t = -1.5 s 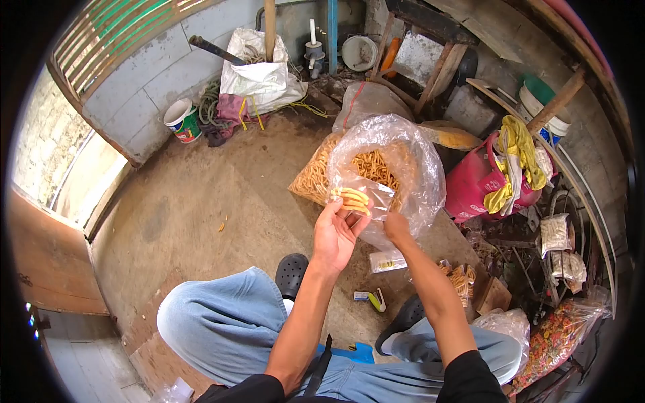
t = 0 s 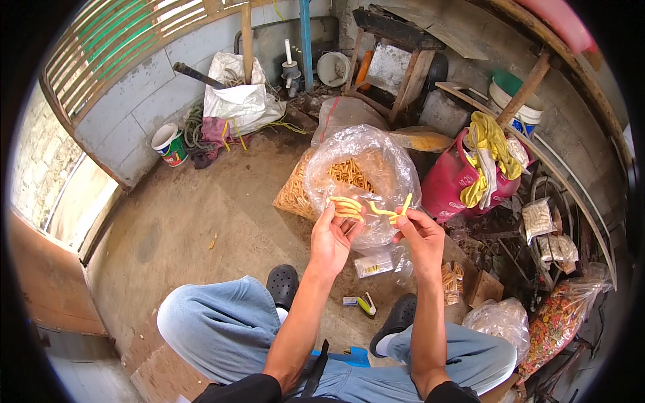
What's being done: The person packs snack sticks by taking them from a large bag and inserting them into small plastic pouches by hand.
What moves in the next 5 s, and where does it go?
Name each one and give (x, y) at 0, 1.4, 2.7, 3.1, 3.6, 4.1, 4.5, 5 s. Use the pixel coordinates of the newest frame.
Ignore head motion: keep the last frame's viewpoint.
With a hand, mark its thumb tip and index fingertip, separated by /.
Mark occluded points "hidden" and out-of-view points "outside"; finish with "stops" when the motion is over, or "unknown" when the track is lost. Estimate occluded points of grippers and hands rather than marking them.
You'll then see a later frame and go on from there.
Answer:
small clear pouch of snack sticks: (354, 209) (370, 221) (373, 223) (373, 220) (373, 223) (366, 223) stops
small bunch of yellow snack sticks: (391, 212) (392, 218) (380, 213) (376, 212) hidden hidden hidden hidden
left hand: (329, 203)/(348, 199) (348, 210)/(363, 211) (358, 214)/(371, 214) (371, 222)/(374, 214) (375, 226)/(376, 216) (376, 227)/(374, 210) (369, 224)/(368, 208) (368, 225)/(366, 208)
right hand: (401, 221)/(399, 210) (395, 224)/(392, 220) (405, 223)/(411, 212) (396, 222)/(399, 213) (400, 222)/(395, 214) (393, 225)/(383, 212) (393, 226)/(389, 213) (388, 228)/(386, 216)

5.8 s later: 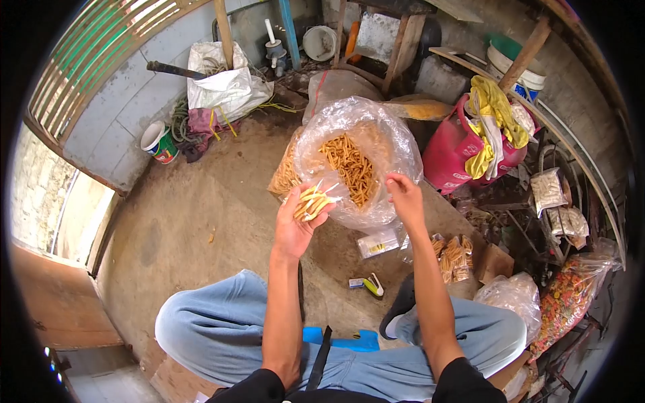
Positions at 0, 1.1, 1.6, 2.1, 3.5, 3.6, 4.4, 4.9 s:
small clear pouch of snack sticks: (314, 203) (333, 202) (347, 215) (353, 221) (326, 210) (317, 207) (335, 198) (350, 204)
yellow snack stick: hidden (384, 178) (387, 197) (360, 205) hidden hidden hidden hidden
curved yellow snack stick: hidden hidden hidden hidden hidden hidden (366, 175) (377, 188)
left hand: (295, 190)/(311, 185) (307, 188)/(325, 190) (311, 191)/(341, 193) (322, 197)/(351, 201) (309, 194)/(325, 193) (300, 192)/(316, 191) (305, 181)/(327, 183) (321, 186)/(342, 185)
right hand: (392, 180)/(387, 177) (399, 173)/(398, 170) (416, 189)/(415, 179) (382, 205)/(386, 198) (399, 182)/(385, 179) (393, 179)/(385, 178) (375, 179)/(375, 176) (399, 195)/(399, 191)

